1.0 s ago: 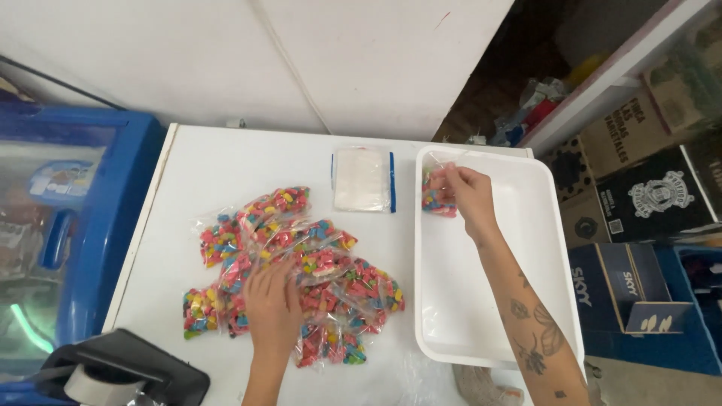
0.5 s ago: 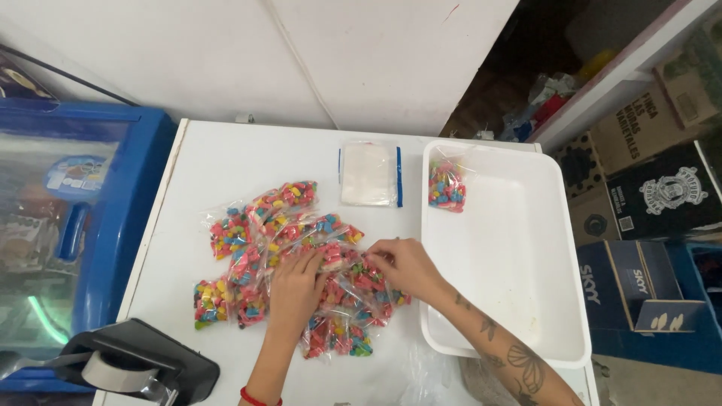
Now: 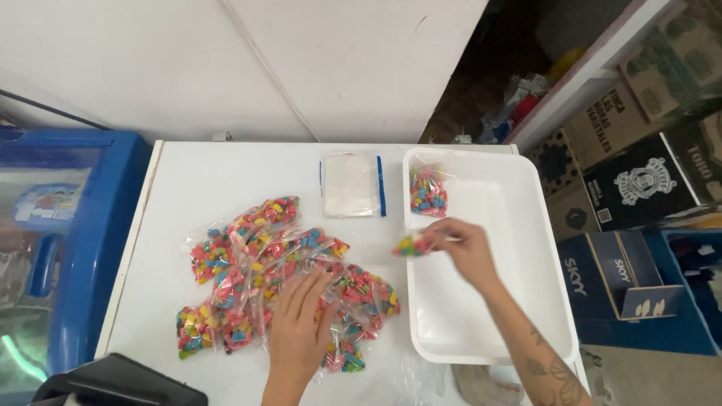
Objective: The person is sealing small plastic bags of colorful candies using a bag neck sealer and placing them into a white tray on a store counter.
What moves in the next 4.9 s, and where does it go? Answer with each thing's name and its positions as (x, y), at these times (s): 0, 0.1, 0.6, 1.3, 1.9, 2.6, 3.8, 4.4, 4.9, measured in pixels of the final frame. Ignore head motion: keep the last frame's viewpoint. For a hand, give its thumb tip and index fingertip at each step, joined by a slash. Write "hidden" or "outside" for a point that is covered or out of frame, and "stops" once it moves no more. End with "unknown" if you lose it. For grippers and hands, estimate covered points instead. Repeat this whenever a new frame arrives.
small clear bag with a few candies: (415, 245) (448, 221) (469, 189) (485, 187) (492, 184) stops
clear bag of colorful candies: (255, 222) (255, 222) (255, 222) (255, 222) (269, 223) (434, 231) (431, 210) stops
clear bag of colorful candies: (284, 209) (284, 209) (284, 209) (284, 209) (284, 209) (284, 209) (284, 209) (286, 211) (356, 228)
left hand: (332, 303)/(328, 276) (334, 311)/(329, 286) (325, 325)/(325, 306) (251, 290)/(247, 279) (257, 215)/(258, 216) (439, 198)/(438, 202) (426, 188)/(428, 183) (298, 234)/(284, 216) (342, 201)/(357, 204)
right hand: (425, 236)/(425, 236) (458, 213)/(456, 213) (473, 177)/(477, 179) (491, 183)/(507, 169) (380, 246)/(379, 234) (446, 236)/(441, 215) (423, 229)/(449, 200) (463, 243)/(459, 234) (414, 229)/(377, 242)

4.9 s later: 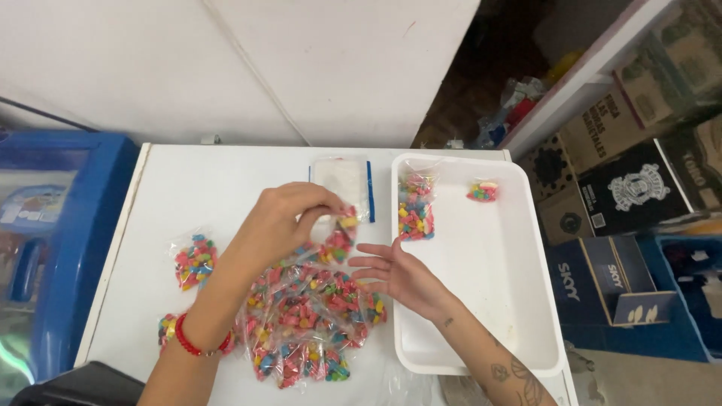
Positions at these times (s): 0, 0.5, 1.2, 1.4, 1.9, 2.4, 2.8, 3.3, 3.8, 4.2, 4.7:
clear bag of colorful candies: (338, 237) (442, 229) (421, 236) (421, 237) (421, 241) (421, 241) (421, 241) (421, 241) (421, 241) (421, 241) hidden
clear bag of colorful candies: (343, 293) (343, 293) (343, 293) (343, 293) (343, 293) (347, 296) (370, 285) (427, 268) (419, 263) (420, 267) hidden
clear bag of colorful candies: (375, 308) (375, 308) (375, 308) (375, 308) (375, 308) (375, 308) (375, 308) (375, 308) (375, 308) (371, 312) (438, 270)
left hand: (326, 209)/(341, 213) (426, 213)/(428, 202) (410, 209)/(412, 206) (408, 206)/(413, 204) (351, 231)/(351, 229) (338, 305)/(332, 317) (373, 279)/(376, 274) (431, 246)/(432, 246) (419, 241)/(421, 231) (370, 308)/(367, 308) (444, 252)/(451, 252)
right hand: (400, 238)/(363, 250) (439, 241)/(439, 227) (423, 256)/(430, 253) (423, 251)/(431, 256) (435, 262)/(447, 262) (417, 294)/(423, 304) (405, 306)/(403, 282) (433, 283)/(428, 279) (430, 286)/(442, 295) (442, 302)/(440, 305) (453, 282)/(448, 267)

